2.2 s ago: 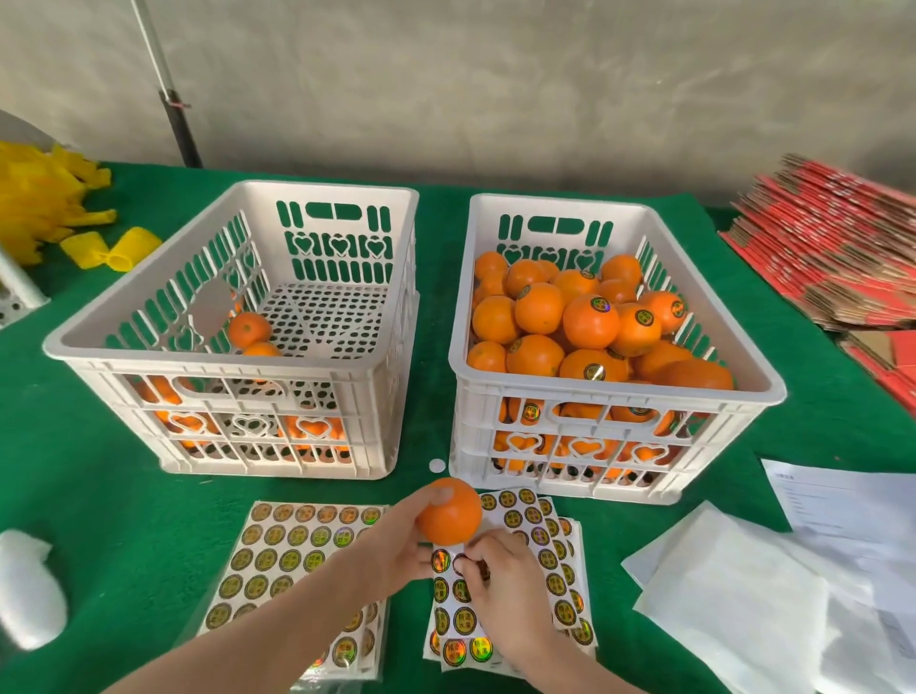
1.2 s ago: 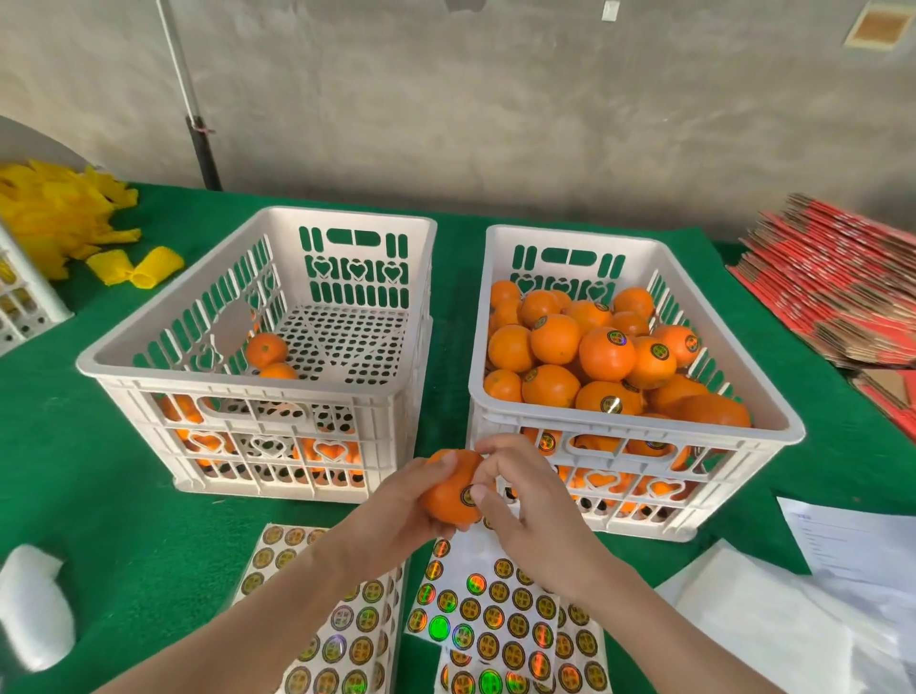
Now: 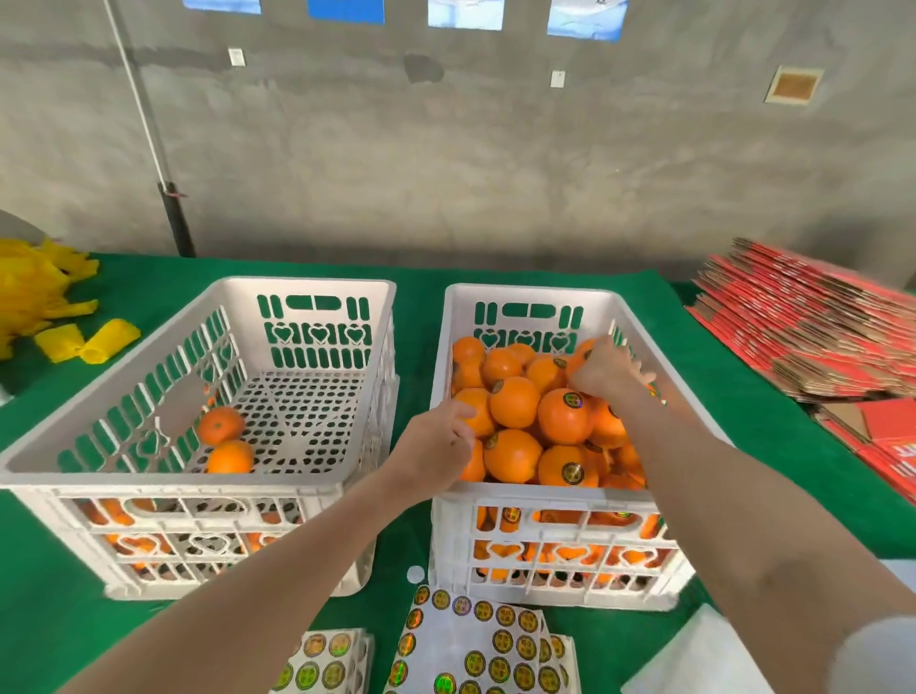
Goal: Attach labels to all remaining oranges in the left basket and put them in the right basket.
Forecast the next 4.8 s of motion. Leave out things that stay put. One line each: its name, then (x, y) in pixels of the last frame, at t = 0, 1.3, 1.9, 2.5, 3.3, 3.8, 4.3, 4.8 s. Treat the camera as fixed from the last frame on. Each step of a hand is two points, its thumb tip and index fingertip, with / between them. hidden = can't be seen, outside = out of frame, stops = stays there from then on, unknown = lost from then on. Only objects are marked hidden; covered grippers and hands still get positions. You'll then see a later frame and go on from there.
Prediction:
orange: (230, 459) (250, 342) (422, 630) (445, 637) (419, 631) (422, 627) (418, 593) (418, 585)
partly used sticker sheet: (467, 661) (467, 661) (467, 661) outside outside stops
round sticker: hidden hidden hidden hidden (455, 683) (471, 663) (445, 620) (432, 598)
left hand: (460, 435)/(476, 409) (278, 373)/(284, 320) (455, 653)/(442, 636) (467, 642)/(463, 651) (437, 628)/(445, 635) (443, 658)/(442, 620) (420, 595)/(439, 569) (425, 581)/(446, 572)
right hand: (575, 376)/(604, 343) (346, 397)/(323, 380) (463, 663)/(435, 641) (445, 670)/(451, 655) (454, 683)/(454, 675) (475, 661)/(473, 668) (445, 603)/(449, 618) (429, 578)/(435, 572)

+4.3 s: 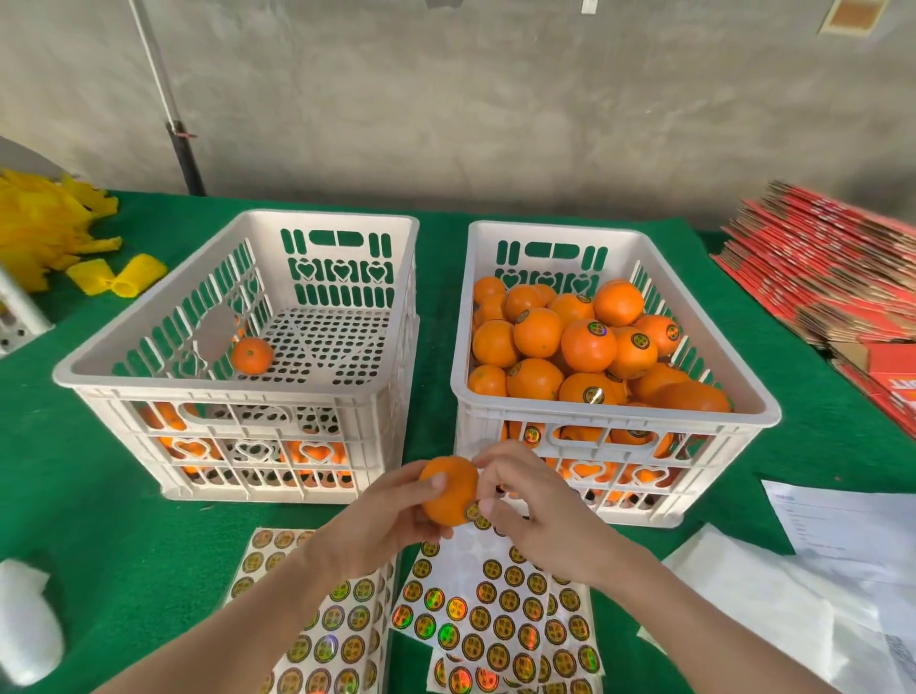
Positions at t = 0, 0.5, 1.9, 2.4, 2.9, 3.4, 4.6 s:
orange: (449, 491) (452, 480) (614, 290) stops
orange: (252, 356) (252, 356) (252, 356) (252, 356) (288, 355) (345, 336) (452, 528)
round sticker: (477, 509) (465, 489) hidden hidden hidden hidden hidden
left hand: (455, 486)/(466, 476) (460, 474)/(475, 473) (478, 336)/(497, 313) (264, 320)/(274, 312) (288, 356)/(294, 350) (328, 361)/(365, 316) (450, 510)/(461, 529)
right hand: (476, 497)/(481, 506) (464, 472)/(468, 468) (543, 282)/(565, 246) (344, 298)/(343, 273) (357, 290)/(350, 279) (437, 421)/(421, 420) (497, 562)/(499, 547)

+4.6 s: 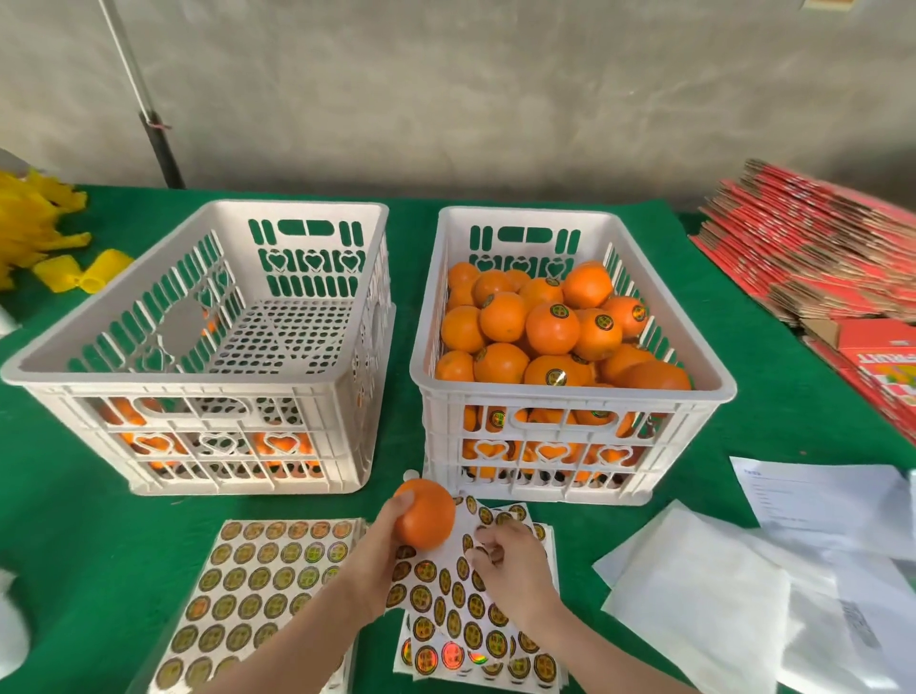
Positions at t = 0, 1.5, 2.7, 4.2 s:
orange: (422, 514) (426, 523) (409, 484) (451, 397)
round sticker: hidden hidden (480, 544) (467, 410)
left hand: (416, 496)/(431, 514) (429, 522)/(445, 527) (387, 490)/(435, 477) (433, 356)/(460, 392)
right hand: (466, 545)/(469, 531) (466, 560)/(471, 553) (480, 530)/(481, 535) (456, 402)/(427, 335)

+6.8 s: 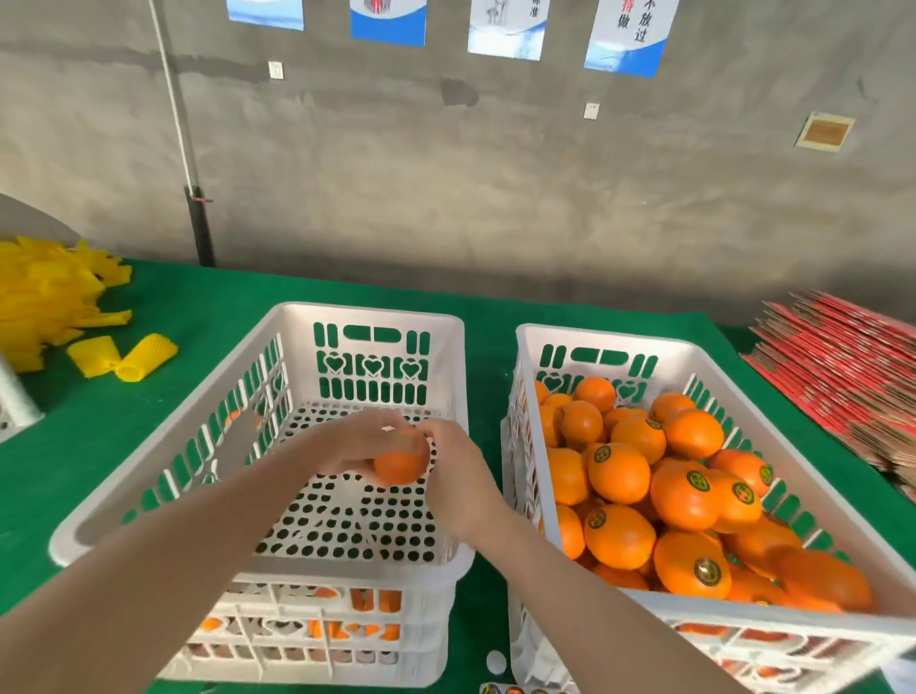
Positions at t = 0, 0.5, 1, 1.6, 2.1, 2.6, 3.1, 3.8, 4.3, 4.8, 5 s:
orange: (399, 458) (464, 598) outside outside outside outside outside outside (695, 690) (670, 662) (652, 655)
round sticker: hidden hidden hidden hidden outside outside outside (759, 692) (742, 615) (702, 684) (702, 693)
left hand: (424, 438)/(429, 436) outside/(485, 535) outside outside outside outside outside outside/(655, 642) outside/(686, 614) outside/(669, 584) (695, 691)/(657, 578)
right hand: (431, 470)/(408, 423) (565, 583)/(548, 569) outside outside outside outside outside outside/(750, 689) outside/(743, 625) (689, 647)/(703, 677) (697, 669)/(694, 663)

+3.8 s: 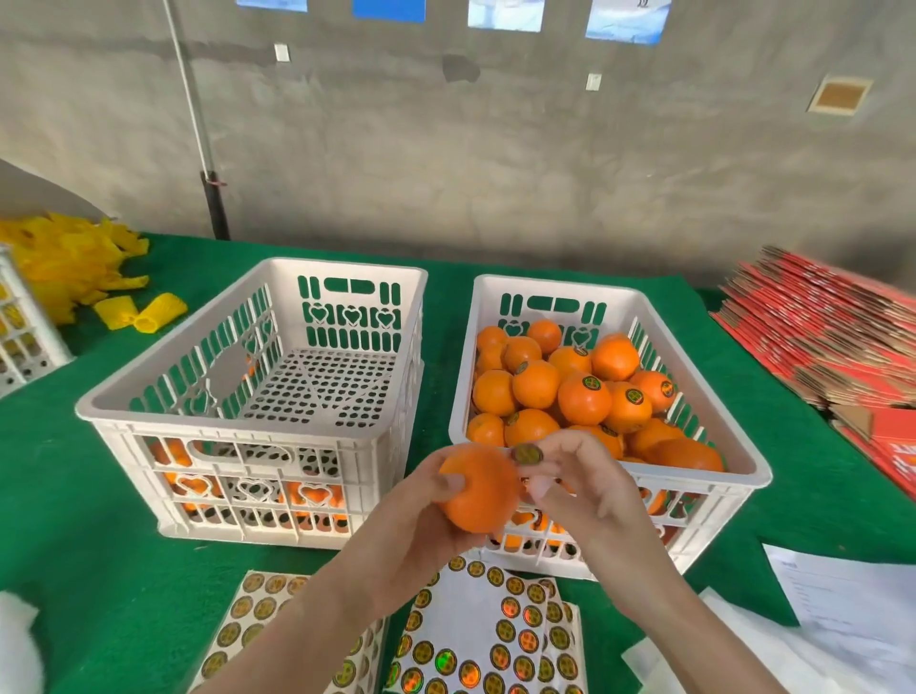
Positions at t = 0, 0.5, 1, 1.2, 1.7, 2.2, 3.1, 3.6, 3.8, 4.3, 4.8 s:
orange: (478, 488) (493, 462) (484, 451) (482, 456) (506, 420) (577, 328) (584, 340) stops
orange: (170, 452) (170, 452) (170, 452) (170, 452) (170, 452) (170, 452) (170, 452) (227, 423) (252, 411) (320, 376) (464, 450)
round sticker: (527, 455) (517, 405) (503, 463) (499, 466) (525, 428) hidden hidden hidden hidden hidden hidden
left hand: (472, 502)/(497, 458) (493, 458)/(517, 436) (488, 456)/(504, 414) (486, 456)/(505, 418) (510, 411)/(523, 390) (504, 402)/(512, 383) (211, 433)/(226, 427) unknown
right hand: (521, 485)/(522, 454) (509, 478)/(513, 408) (500, 443)/(503, 458) (493, 447)/(503, 454) (479, 457)/(500, 378) (577, 335)/(596, 301) (317, 392)/(316, 383) (314, 373)/(310, 378) (325, 367)/(318, 374) (402, 351)/(388, 341) (451, 486)/(469, 411)

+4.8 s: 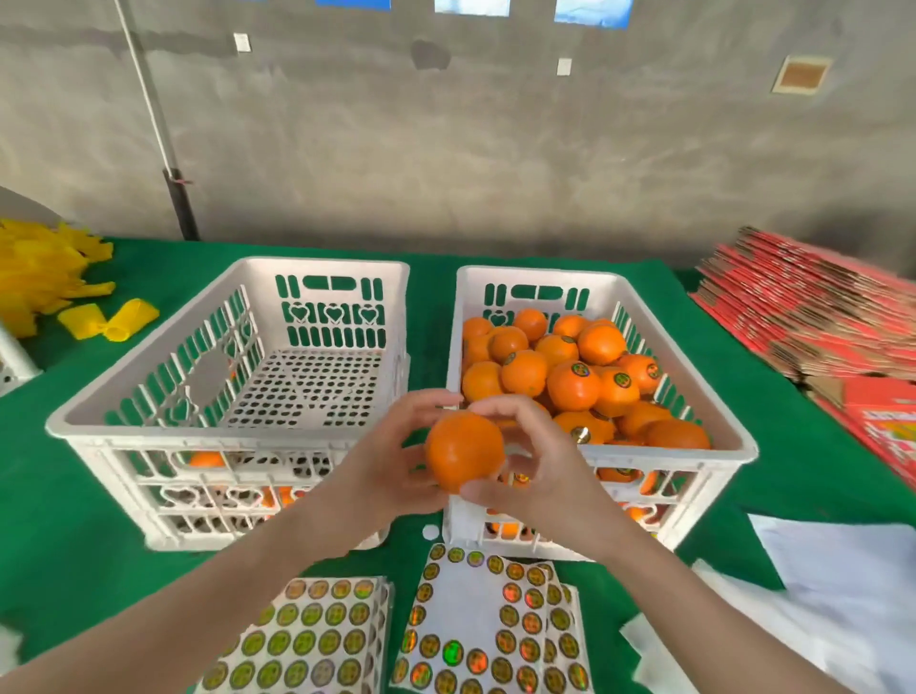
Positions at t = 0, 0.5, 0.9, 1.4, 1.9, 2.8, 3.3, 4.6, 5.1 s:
orange: (465, 452) (405, 576) (430, 615) (425, 620) (433, 621) (432, 550) (454, 509) (554, 316) (554, 316)
partly used sticker sheet: (472, 624) (472, 624) (470, 628) (486, 637) (491, 638) (481, 622) stops
round sticker: hidden hidden hidden hidden (478, 648) (495, 534) (472, 527) hidden hidden
left hand: (458, 509)/(466, 405) (423, 535)/(408, 560) (443, 573)/(445, 593) (423, 581)/(450, 598) (430, 586)/(454, 595) (462, 578)/(449, 508) (447, 485)/(477, 486) unknown
right hand: (451, 486)/(465, 409) (490, 601)/(476, 587) (472, 642)/(473, 639) (465, 661)/(469, 644) (480, 651)/(477, 648) (497, 556)/(495, 569) (471, 516)/(477, 517) (337, 393)/(329, 375) (339, 405)/(327, 397)

